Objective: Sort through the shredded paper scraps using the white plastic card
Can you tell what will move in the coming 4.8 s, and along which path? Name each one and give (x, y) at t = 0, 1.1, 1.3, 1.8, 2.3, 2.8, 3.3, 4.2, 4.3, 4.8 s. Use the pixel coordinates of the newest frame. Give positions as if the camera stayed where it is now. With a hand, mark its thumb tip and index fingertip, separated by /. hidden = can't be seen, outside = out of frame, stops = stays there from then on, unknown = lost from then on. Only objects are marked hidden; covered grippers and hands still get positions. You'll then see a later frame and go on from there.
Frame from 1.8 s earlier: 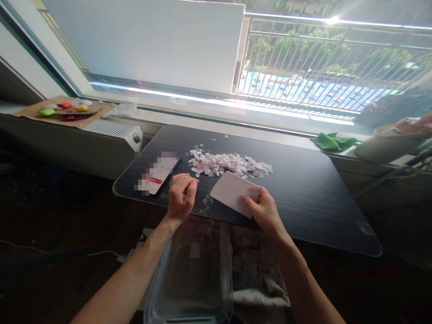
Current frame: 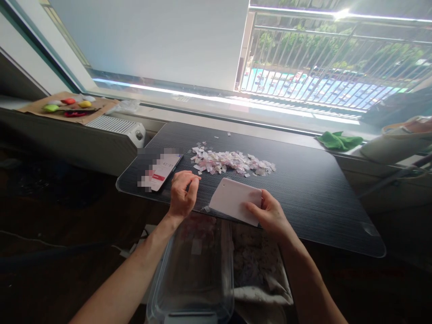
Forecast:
white plastic card: (236, 201) (247, 188) (245, 184) (242, 200) (243, 198) (239, 201) (229, 207) (250, 184) (243, 195) (239, 203)
right hand: (243, 205)/(247, 199) (255, 189)/(258, 183) (253, 187)/(257, 182) (251, 204)/(255, 198) (251, 202)/(255, 198) (246, 205)/(250, 200) (239, 209)/(242, 203) (257, 190)/(263, 181) (251, 198)/(255, 191) (248, 205)/(251, 201)

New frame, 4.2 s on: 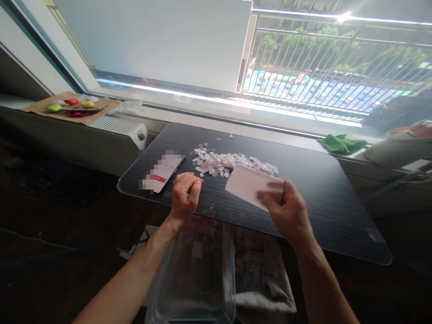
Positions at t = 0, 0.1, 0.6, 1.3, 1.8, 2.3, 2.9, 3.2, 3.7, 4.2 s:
white plastic card: (254, 187) (247, 199) (242, 207) (242, 200) (256, 177) (258, 186) (269, 202) (263, 201) (255, 184) (271, 195)
right hand: (261, 194)/(266, 185) (255, 202)/(259, 195) (251, 209)/(254, 204) (251, 204)/(254, 198) (262, 180)/(264, 171) (264, 189)/(267, 181) (276, 204)/(279, 199) (274, 205)/(275, 198) (265, 188)/(266, 181) (280, 200)/(281, 192)

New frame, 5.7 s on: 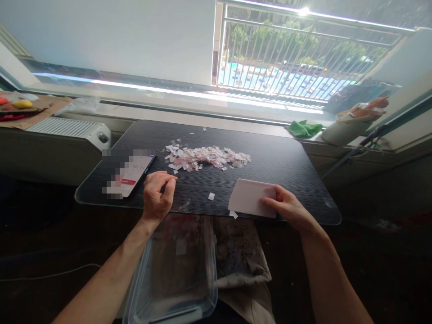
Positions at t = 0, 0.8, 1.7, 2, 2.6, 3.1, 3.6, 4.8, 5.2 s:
white plastic card: (252, 198) (236, 186) (235, 187) (238, 193) (256, 202) (274, 163) (255, 171) (247, 199) (237, 196)
small clump of paper scraps: hidden hidden hidden hidden hidden hidden (232, 170) (220, 185) (215, 185)
right hand: (259, 200)/(262, 193) (244, 189)/(248, 185) (241, 188)/(242, 182) (245, 195)/(246, 189) (264, 203)/(267, 197) (277, 164)/(283, 164) (260, 174)/(263, 172) (258, 203)/(258, 200) (248, 199)/(249, 196)

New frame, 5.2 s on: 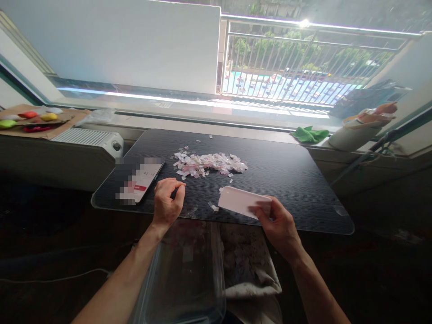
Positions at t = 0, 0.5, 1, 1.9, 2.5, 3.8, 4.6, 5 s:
white plastic card: (244, 202) (251, 202) (237, 206) (249, 206) (245, 206) (235, 200) (220, 211) (269, 203)
left hand: (182, 185)/(185, 188) (182, 185)/(186, 189) (182, 185)/(186, 189) (198, 200)/(206, 195) (208, 214)/(217, 211) (189, 193)/(193, 191) stops
right hand: (255, 206)/(256, 203) (257, 205)/(260, 204) (249, 210)/(250, 207) (257, 209)/(261, 209) (256, 210)/(258, 210) (241, 204)/(245, 202) (230, 212)/(230, 210) (274, 207)/(280, 205)

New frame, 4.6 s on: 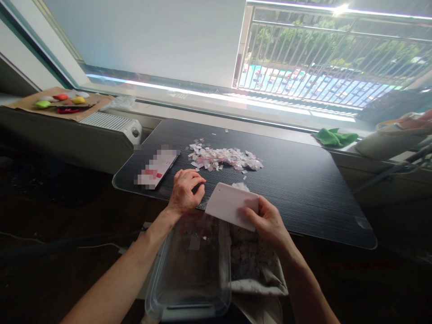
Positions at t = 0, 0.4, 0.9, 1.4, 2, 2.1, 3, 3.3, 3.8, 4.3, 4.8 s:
white plastic card: (232, 206) (285, 204) (285, 209) (271, 208) (254, 203) (252, 204) (276, 199) (276, 205) (275, 202) (276, 205) (277, 215)
right hand: (242, 208)/(242, 206) (291, 209)/(296, 207) (296, 214)/(299, 215) (279, 214)/(281, 213) (261, 208)/(263, 207) (260, 208)/(263, 207) (282, 206)/(285, 201) (283, 209)/(284, 207) (287, 208)/(289, 206) (285, 208)/(288, 207) (287, 218)/(290, 219)

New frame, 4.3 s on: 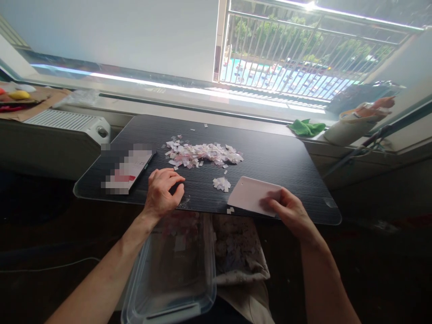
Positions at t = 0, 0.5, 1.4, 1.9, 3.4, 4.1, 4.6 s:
white plastic card: (255, 196) (256, 206) (261, 190) (260, 196) (260, 203) (251, 187) (249, 191)
right hand: (263, 198)/(266, 197) (265, 207)/(268, 207) (267, 192)/(270, 191) (268, 198)/(271, 197) (269, 207)/(272, 205) (258, 189)/(259, 185) (256, 194)/(259, 191)

